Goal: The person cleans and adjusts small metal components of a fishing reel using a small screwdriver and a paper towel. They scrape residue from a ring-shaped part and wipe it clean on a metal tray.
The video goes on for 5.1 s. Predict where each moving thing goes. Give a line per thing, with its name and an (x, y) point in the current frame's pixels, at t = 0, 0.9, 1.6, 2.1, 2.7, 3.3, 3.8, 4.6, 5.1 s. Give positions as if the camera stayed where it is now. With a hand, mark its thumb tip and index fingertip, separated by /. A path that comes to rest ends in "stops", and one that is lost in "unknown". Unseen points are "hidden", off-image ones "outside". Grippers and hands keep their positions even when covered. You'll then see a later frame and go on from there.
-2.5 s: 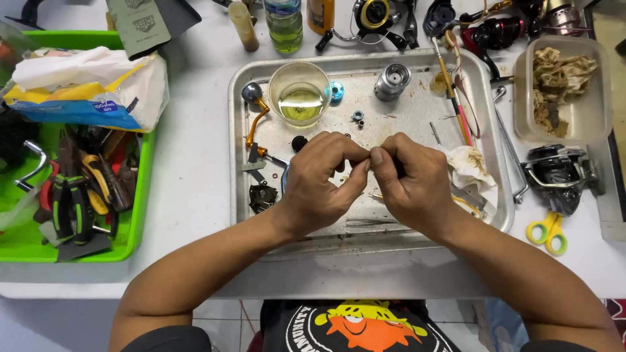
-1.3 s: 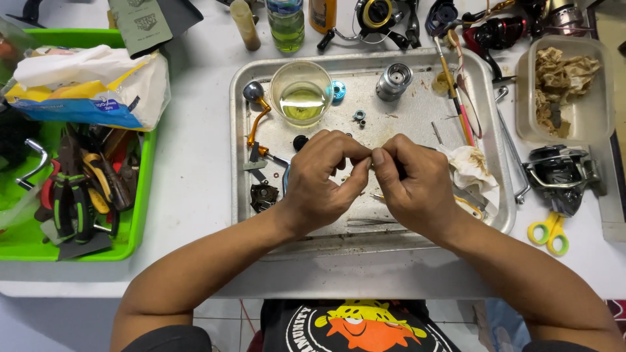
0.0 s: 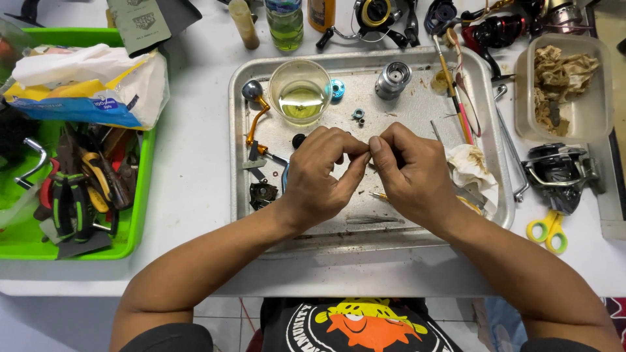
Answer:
small olive-brown sandpaper strip: hidden hidden (382, 125) (374, 135) stops
right hand: (375, 135)/(375, 161) (379, 135)/(379, 160) (385, 131)/(378, 128) (373, 140)/(378, 151) (376, 137)/(376, 156) (371, 141)/(372, 161) (371, 139)/(372, 159) stops

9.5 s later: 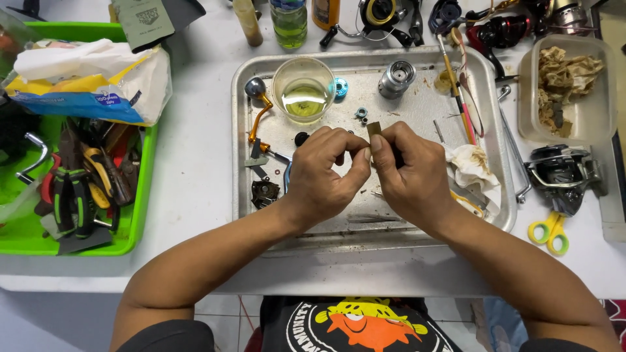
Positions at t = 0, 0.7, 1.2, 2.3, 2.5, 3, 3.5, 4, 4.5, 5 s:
small olive-brown sandpaper strip: (374, 130) (378, 121) (372, 133) (373, 132) (371, 132) (371, 134) (373, 133) (374, 134) (394, 120) (375, 137)
right hand: (377, 137)/(376, 155) (383, 125)/(379, 148) (378, 137)/(378, 156) (378, 136)/(378, 155) (378, 136)/(378, 156) (375, 138)/(376, 157) (376, 138)/(376, 157) (379, 137)/(377, 157) (400, 124)/(392, 147) (379, 141)/(379, 157)

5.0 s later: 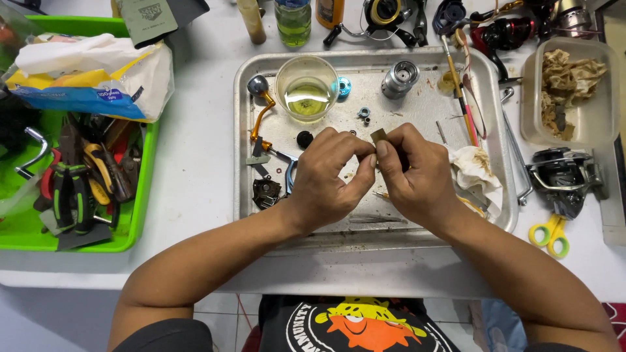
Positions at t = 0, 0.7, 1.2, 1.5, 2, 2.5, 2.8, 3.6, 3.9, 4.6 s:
small olive-brown sandpaper strip: (379, 137) (381, 136) (383, 129) (376, 139) (385, 126) (375, 137) (385, 123) (388, 151) (396, 145) (388, 155)
tiny metal ring part: (374, 146) (370, 144) (378, 152) (378, 153) (378, 153) (377, 150) (376, 149) (383, 160) (383, 164) (372, 148)
left hand: (375, 156)/(377, 159) (366, 143)/(367, 149) (375, 154)/(374, 160) (366, 142)/(368, 150) (375, 152)/(377, 158) (366, 144)/(367, 154) (371, 144)/(377, 152) (377, 163)/(381, 162) (378, 164)/(381, 163) (368, 152)/(359, 162)
right hand: (383, 141)/(382, 157) (386, 137)/(385, 160) (390, 132)/(385, 155) (381, 140)/(382, 159) (393, 128)/(386, 152) (378, 139)/(379, 157) (392, 127)/(387, 149) (395, 158)/(394, 145) (391, 154)/(398, 131) (390, 148)/(386, 138)

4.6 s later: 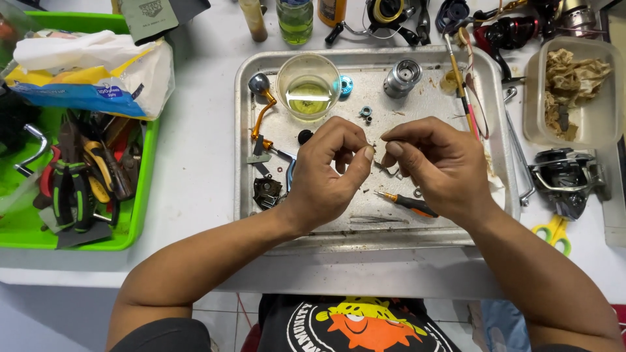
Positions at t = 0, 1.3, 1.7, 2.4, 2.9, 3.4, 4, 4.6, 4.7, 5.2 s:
small olive-brown sandpaper strip: (389, 154) (378, 144) (388, 151) (402, 145) (385, 162) (384, 161) (392, 153) (380, 161) (381, 168) (381, 168)
tiny metal ring part: (374, 148) hidden (382, 156) (382, 164) hidden hidden (383, 165) hidden hidden hidden
left hand: (369, 152)/(360, 161) (368, 152)/(371, 159) (379, 153)/(388, 160) (377, 164)/(388, 165) (380, 170)/(392, 171) (381, 171)/(389, 171) (378, 164)/(391, 164) (382, 170)/(390, 169) stops
right hand: (391, 148)/(387, 138) (378, 149)/(381, 159) (392, 154)/(397, 163) (404, 148)/(403, 144) (381, 167)/(390, 161) (379, 169)/(391, 163) (390, 160)/(400, 157) (383, 173)/(393, 171) stops

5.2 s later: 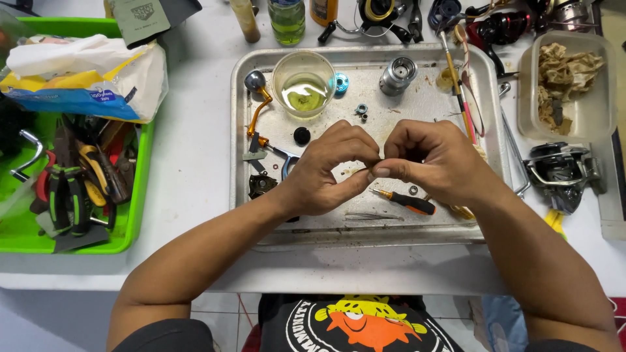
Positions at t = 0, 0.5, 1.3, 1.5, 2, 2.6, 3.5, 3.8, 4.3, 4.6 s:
small olive-brown sandpaper strip: (375, 165) (380, 158) (386, 154) (369, 165) (375, 160) (367, 166) (392, 148) (372, 158) stops
right hand: (375, 174)/(388, 169) (378, 169)/(394, 165) (385, 163)/(397, 159) (366, 174)/(384, 169) (370, 170)/(388, 165) (368, 174)/(384, 169) (390, 156)/(405, 155) (368, 166)/(385, 164) (372, 164)/(389, 160) (374, 161)/(391, 158)

